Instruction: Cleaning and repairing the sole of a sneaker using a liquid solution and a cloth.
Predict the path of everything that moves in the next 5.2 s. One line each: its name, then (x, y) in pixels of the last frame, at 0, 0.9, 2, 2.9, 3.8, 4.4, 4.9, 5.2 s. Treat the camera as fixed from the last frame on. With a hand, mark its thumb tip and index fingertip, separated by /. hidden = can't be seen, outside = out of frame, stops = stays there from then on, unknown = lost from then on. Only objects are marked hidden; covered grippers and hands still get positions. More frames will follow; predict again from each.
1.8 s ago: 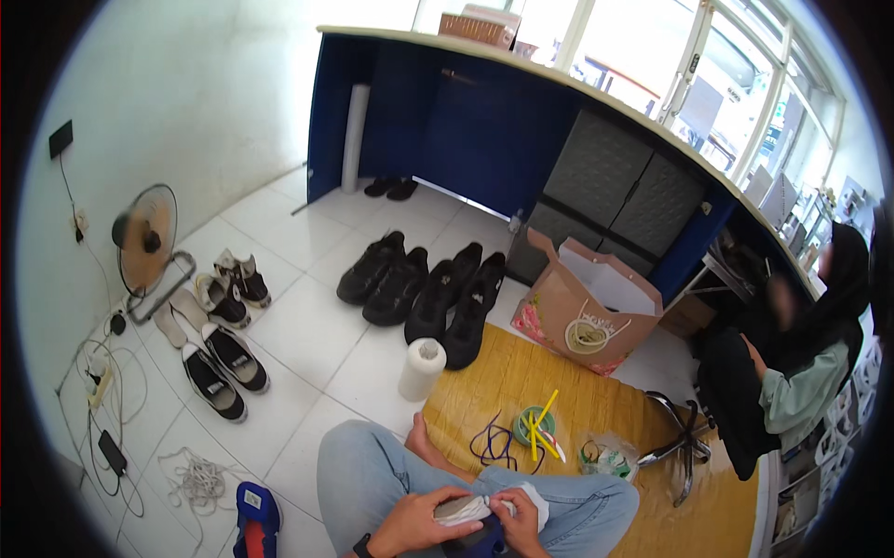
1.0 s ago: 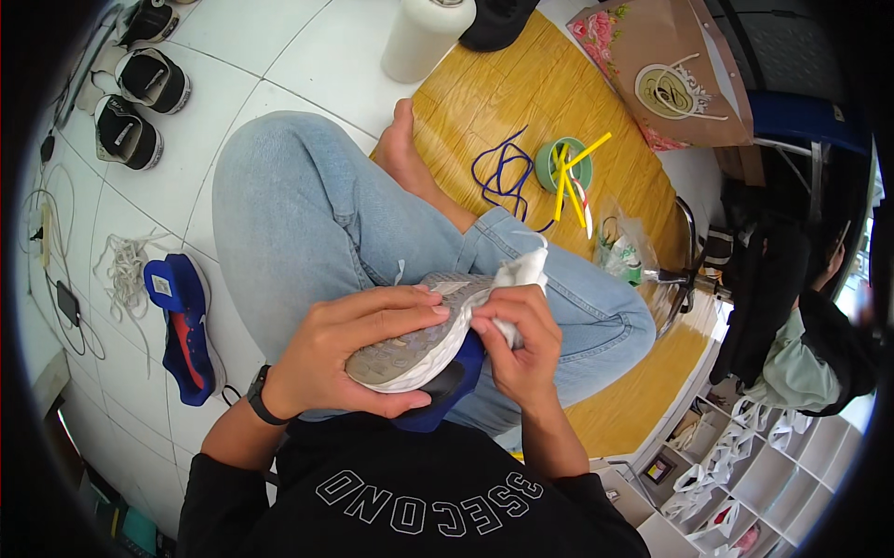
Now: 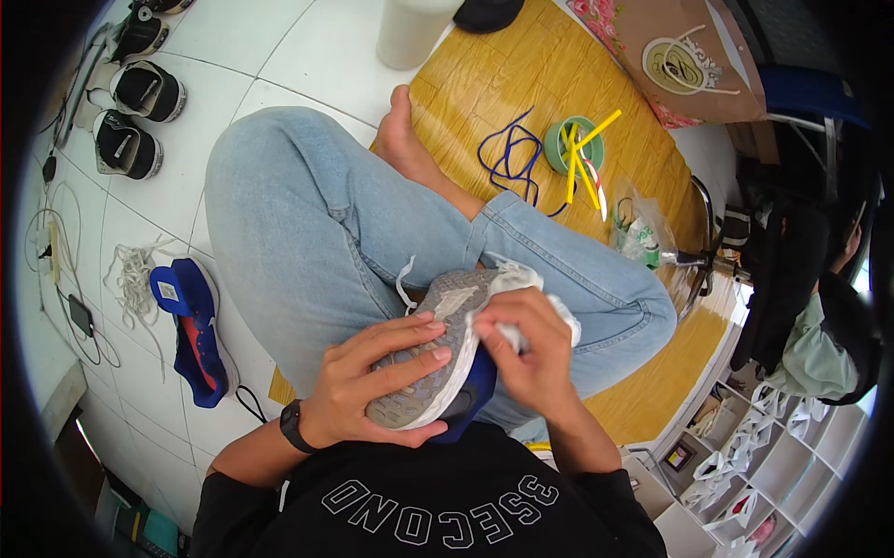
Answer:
blue sneaker with white and gray sole: (443, 353) (439, 356) (435, 365) (431, 370) (437, 373) (438, 366) (501, 375) (514, 370)
white cleaning cloth: (531, 300) (502, 302) (507, 294) (513, 305) (529, 321) (530, 321) (584, 307) (613, 294)
left hand: (438, 417)/(447, 356) (437, 421)/(444, 359) (436, 409)/(438, 343) (458, 397)/(457, 330) (467, 401)/(464, 334) (464, 398)/(459, 325) (511, 442)/(540, 333) (530, 423)/(544, 310)
right hand: (483, 324)/(488, 312) (469, 342)/(476, 330) (461, 357)/(463, 348) (471, 386)/(462, 379) (481, 402)/(465, 393) (473, 413)/(454, 396) (545, 382)/(543, 368) (545, 384)/(544, 380)

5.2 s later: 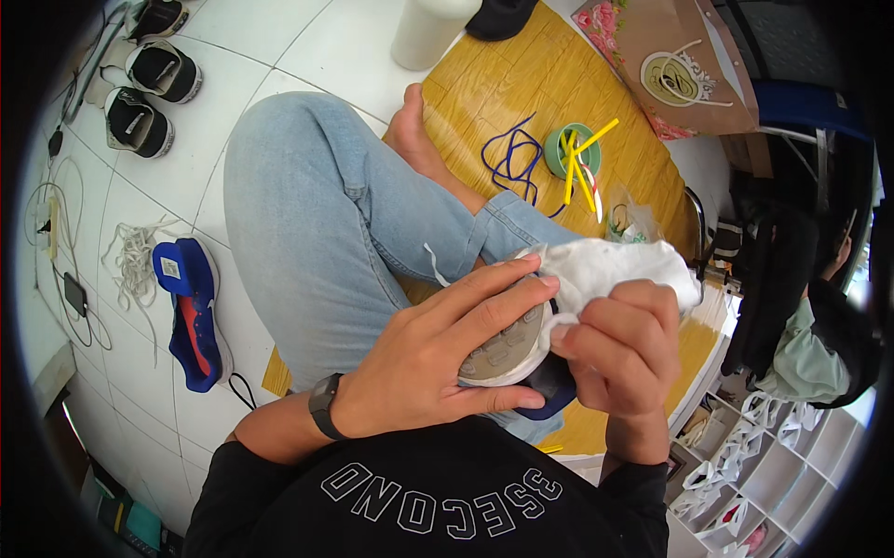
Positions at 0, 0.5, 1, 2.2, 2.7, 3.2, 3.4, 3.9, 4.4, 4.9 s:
blue sneaker with white and gray sole: (520, 346) (509, 344) (503, 340) (448, 340) (437, 354) (454, 354) (441, 354) (411, 345) stops
white cleaning cloth: (612, 275) (603, 275) (596, 272) (525, 272) (559, 287) (551, 295) (540, 298) (519, 273) (519, 258) (526, 266)
left hand: (532, 403)/(549, 288) (529, 401)/(544, 292) (524, 392)/(533, 282) (434, 415)/(451, 278) (433, 435)/(455, 289) (443, 433)/(461, 288) (422, 430)/(444, 287) (458, 283)/(467, 187) (486, 238)/(491, 204) (499, 255)/(501, 222)
right hand: (547, 364)/(548, 354) (543, 358)/(539, 334) (540, 339)/(536, 322) (484, 322)/(486, 304) (484, 372)/(484, 353) (515, 318)/(533, 308) (511, 302)/(523, 290) (518, 247)/(531, 217) (515, 241)/(518, 214) (514, 263)/(526, 235)

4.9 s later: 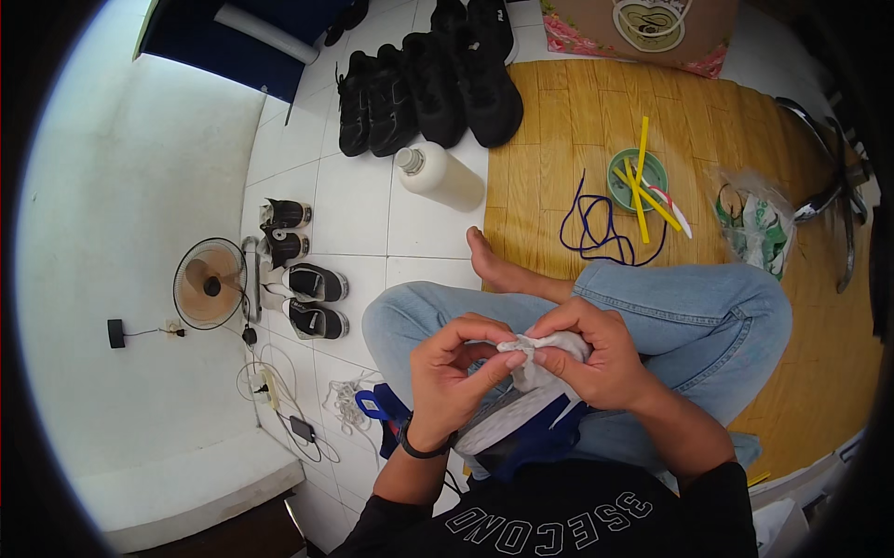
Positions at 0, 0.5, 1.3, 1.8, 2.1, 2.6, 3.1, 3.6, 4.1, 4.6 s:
white cleaning cloth: (545, 359) (552, 373) (568, 379) (560, 379) (553, 377) (549, 375) (546, 384) (556, 372) (564, 340) (565, 341)
left hand: (516, 359)/(507, 337) (528, 358)/(524, 337) (514, 340)/(515, 325) (515, 348)/(514, 326) (522, 361)/(522, 334) (508, 365)/(509, 338) (521, 364)/(515, 336) (534, 343)/(509, 305) (428, 356)/(388, 320) (214, 510)/(141, 418)
right hand: (532, 360)/(533, 336) (539, 360)/(527, 340) (541, 350)/(531, 344) (535, 355)/(524, 325) (538, 357)/(532, 317) (542, 370)/(533, 327) (547, 366)/(531, 331) (543, 336)/(527, 316) (550, 301)/(539, 282) (550, 303)/(539, 284)

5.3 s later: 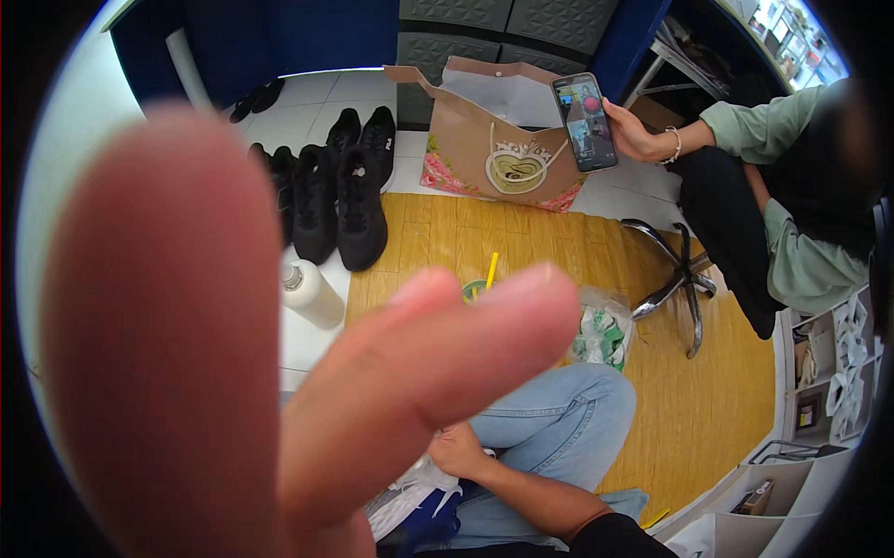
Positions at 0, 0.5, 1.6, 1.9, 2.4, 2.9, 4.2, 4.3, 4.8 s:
white cleaning cloth: (426, 472) (382, 425) (424, 439) (451, 428) (462, 390) (431, 421) (532, 355) (556, 354) (500, 471)
white plastic bottle: (311, 294) (311, 294) (305, 287) (336, 283) (376, 344) (349, 309) (333, 314) stops
left hand: (422, 399)/(309, 206) (575, 462)/(580, 378) (331, 314)/(275, 260) (356, 310)/(325, 264) (385, 374)/(384, 311) (330, 329)/(406, 300) (334, 340)/(278, 297) (355, 504)/(320, 422) outside/(386, 496)
right hand: (399, 431)/(384, 414) (403, 411)/(391, 391) (419, 404)/(409, 386) (455, 379)/(445, 359) (456, 388)/(448, 356) (439, 392)/(445, 371) (565, 321)/(572, 298) (598, 327)/(608, 303) (506, 482)/(476, 473)

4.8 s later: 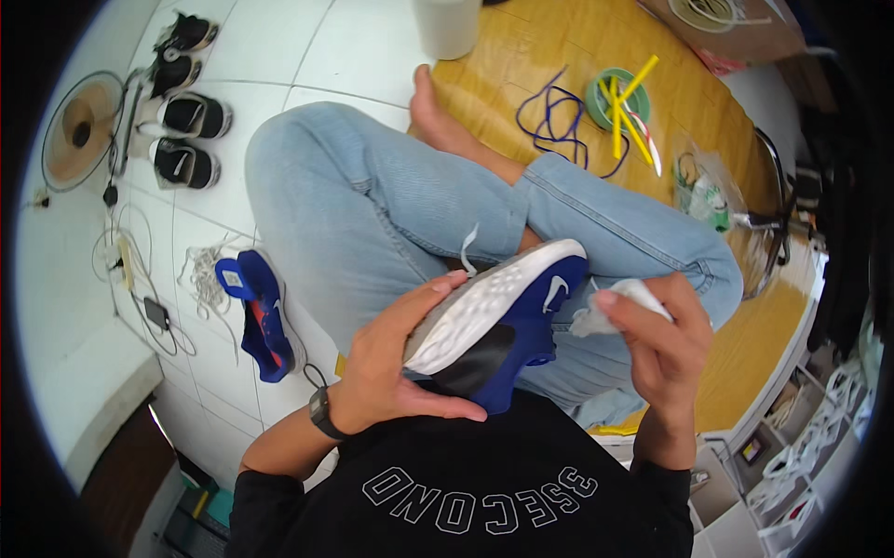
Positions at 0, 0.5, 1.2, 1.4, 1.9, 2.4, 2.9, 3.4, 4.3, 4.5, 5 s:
blue sneaker with white and gray sole: (493, 321) (527, 338) (533, 344) (534, 342) (529, 342) (530, 342) (527, 343) (530, 341) (531, 336) (527, 332) (525, 340)
white cleaning cloth: (619, 307) (648, 303) (652, 275) (644, 275) (641, 269) (649, 277) (650, 275) (643, 261) (637, 254) (647, 252) (633, 256)
left hand: (480, 416)/(452, 284) (500, 447)/(496, 347) (521, 453)/(531, 376) (519, 450)/(530, 378) (506, 450)/(519, 377) (511, 448)/(520, 370) (506, 447)/(514, 375) (511, 442)/(518, 362) (514, 437)/(521, 334) (508, 436)/(514, 328) (502, 439)/(513, 341)
right hand: (611, 324)/(596, 297) (589, 333)/(569, 308) (571, 343)/(560, 319) (580, 345)/(562, 326) (567, 345)/(554, 323) (569, 347)/(555, 327) (568, 348)/(566, 332) (582, 336)/(567, 323) (583, 333)/(569, 320) (580, 330)/(564, 315) (571, 333)/(560, 318)

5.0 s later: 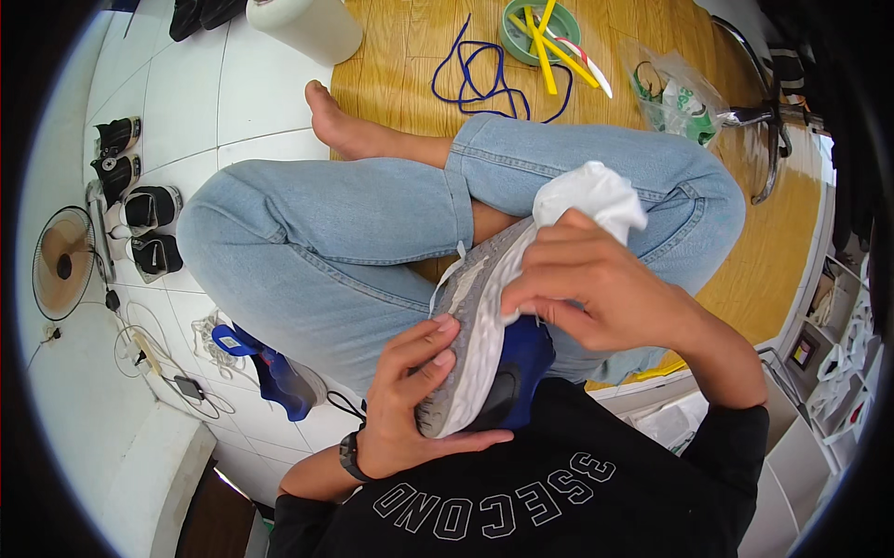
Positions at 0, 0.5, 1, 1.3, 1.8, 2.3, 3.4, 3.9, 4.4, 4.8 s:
blue sneaker with white and gray sole: (487, 335) (487, 333) (487, 333) (483, 333) (479, 333) (478, 332) (472, 330) stops
white cleaning cloth: (587, 205) (600, 199) (596, 200) (603, 194) (597, 196) (604, 212) (582, 244) (621, 219) (621, 207) (593, 203)
left hand: (501, 435)/(455, 352) (504, 436)/(462, 353) (504, 439)/(465, 356) (498, 441)/(456, 358) (494, 437)/(445, 350) (499, 433)/(456, 353) (489, 435)/(442, 344) (491, 435)/(440, 336) (485, 430)/(430, 332) (488, 432)/(439, 342)
right hand: (539, 313)/(515, 304) (529, 315)/(507, 303) (546, 299)/(524, 295) (532, 306)/(515, 298) (528, 311)/(507, 302) (522, 321)/(499, 311) (513, 339)/(500, 333) (508, 332)/(484, 321) (520, 312)/(505, 302) (512, 322)/(489, 313)

